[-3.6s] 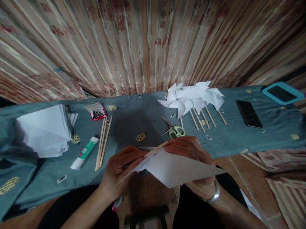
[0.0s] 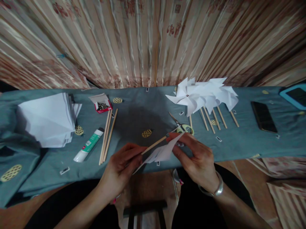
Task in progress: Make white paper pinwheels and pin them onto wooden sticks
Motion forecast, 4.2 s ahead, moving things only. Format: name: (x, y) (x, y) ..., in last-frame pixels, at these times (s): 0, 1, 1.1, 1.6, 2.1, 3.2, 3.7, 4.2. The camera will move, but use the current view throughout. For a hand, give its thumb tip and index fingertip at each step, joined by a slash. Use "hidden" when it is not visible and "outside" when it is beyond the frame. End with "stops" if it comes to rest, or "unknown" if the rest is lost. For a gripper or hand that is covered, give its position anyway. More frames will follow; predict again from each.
white paper pinwheel: (160, 153) (164, 151) (164, 152) (164, 156) (167, 156) (174, 169) (174, 170) (173, 173)
wooden stick: (148, 149) (155, 145) (155, 145) (150, 143) (151, 147) (155, 146) (158, 150) (158, 154)
left hand: (142, 156)/(149, 150) (156, 160)/(157, 143) (153, 155)/(156, 146) (149, 149)/(154, 144) (151, 152)/(156, 147) (150, 152)/(155, 149) (151, 155)/(159, 149) (153, 157)/(162, 153)
right hand: (174, 144)/(168, 139) (180, 145)/(176, 140) (179, 146)/(175, 140) (175, 152)/(171, 137) (173, 152)/(166, 151) (182, 160)/(175, 156) (183, 162)/(175, 157) (181, 168)/(174, 157)

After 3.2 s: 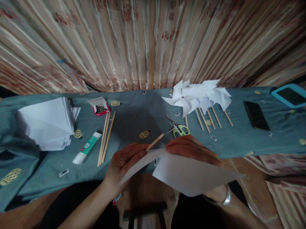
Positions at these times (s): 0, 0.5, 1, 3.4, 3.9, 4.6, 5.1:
white paper pinwheel: (168, 167) (168, 167) (167, 170) (165, 169) stops
wooden stick: (151, 146) (154, 149) (154, 153) stops
left hand: (146, 152)/(151, 149) (147, 155)/(154, 148) (149, 156)/(157, 152) (145, 160)/(157, 154) (144, 161)/(156, 154) (143, 160)/(154, 153) (143, 161)/(153, 154)
right hand: (175, 158)/(167, 154) (176, 160)/(168, 155) (175, 166)/(167, 156) (173, 163)/(167, 159) (173, 160)/(169, 155) (167, 165)/(162, 145) (167, 163)/(160, 148)

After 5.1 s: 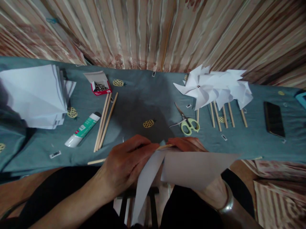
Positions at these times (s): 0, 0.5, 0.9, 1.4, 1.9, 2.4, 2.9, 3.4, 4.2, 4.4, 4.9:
white paper pinwheel: (170, 167) (169, 167) (169, 167) (165, 166) (166, 159) (165, 151) (166, 157) (171, 159) (160, 162) (158, 161) (157, 161)
wooden stick: (160, 148) (159, 149) (156, 151) (155, 151) (154, 146) (156, 139) (157, 144) (161, 145) (94, 157) (91, 158) (90, 158)
left hand: (148, 156)/(160, 148) (149, 157)/(160, 151) (146, 157)/(159, 153) (145, 157)/(157, 153) (146, 150)/(156, 148) (149, 144)/(155, 140) (151, 167)/(161, 146) (160, 224)/(166, 148) (149, 153)/(151, 146) (146, 151)/(151, 147) (144, 152)/(150, 147)
right hand: (174, 160)/(168, 142) (173, 159)/(166, 146) (170, 161)/(165, 149) (166, 162)/(163, 156) (172, 153)/(163, 148) (169, 149)/(159, 141) (170, 151)/(159, 142) (172, 153)/(163, 151) (162, 158)/(156, 145) stops

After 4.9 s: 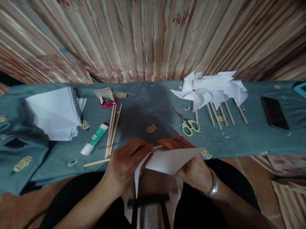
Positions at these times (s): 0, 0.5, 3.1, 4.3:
white paper pinwheel: (162, 160) (162, 162) (155, 162) (143, 128)
wooden stick: (106, 160) (108, 160) (104, 161) (129, 156)
left hand: (150, 153)/(154, 148) (150, 154)/(155, 148) (143, 157)/(150, 154) (142, 133)/(140, 132)

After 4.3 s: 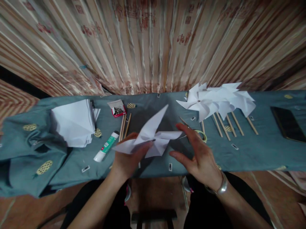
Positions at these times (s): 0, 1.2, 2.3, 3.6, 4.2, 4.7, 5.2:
white paper pinwheel: (152, 137) (148, 112) (164, 109) (170, 111) (167, 110) (168, 110) (170, 113)
wooden stick: (140, 164) (146, 147) (158, 141) (162, 145) (162, 139) (162, 149) (161, 146)
left hand: (151, 143)/(150, 141) (148, 130)/(148, 126) (162, 141)/(162, 139) (166, 144)/(166, 141) (165, 143)/(165, 139) (165, 143)/(167, 140) (165, 145)/(165, 142)
right hand: (171, 153)/(178, 125) (143, 161)/(139, 163) (190, 127)/(185, 126) (201, 124)/(199, 118) (186, 130)/(184, 131) (174, 138)/(172, 145) (203, 124)/(200, 119)

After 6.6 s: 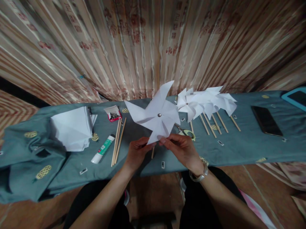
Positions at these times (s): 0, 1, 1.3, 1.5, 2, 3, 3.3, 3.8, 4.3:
white paper pinwheel: (158, 115) (161, 117) (162, 117) (162, 117) (162, 118) (163, 119) (160, 117) (159, 116) (159, 108)
wooden stick: (153, 148) (156, 142) (157, 142) (156, 142) (154, 153) (155, 146) (154, 143) (153, 152) (158, 145)
right hand: (160, 141)/(158, 145) (175, 128)/(174, 123) (167, 135)/(167, 127) (167, 134)/(167, 128) (164, 142)/(162, 135) (185, 128)/(186, 126) (176, 134)/(176, 134) (157, 147)/(158, 148) (158, 150)/(156, 153)

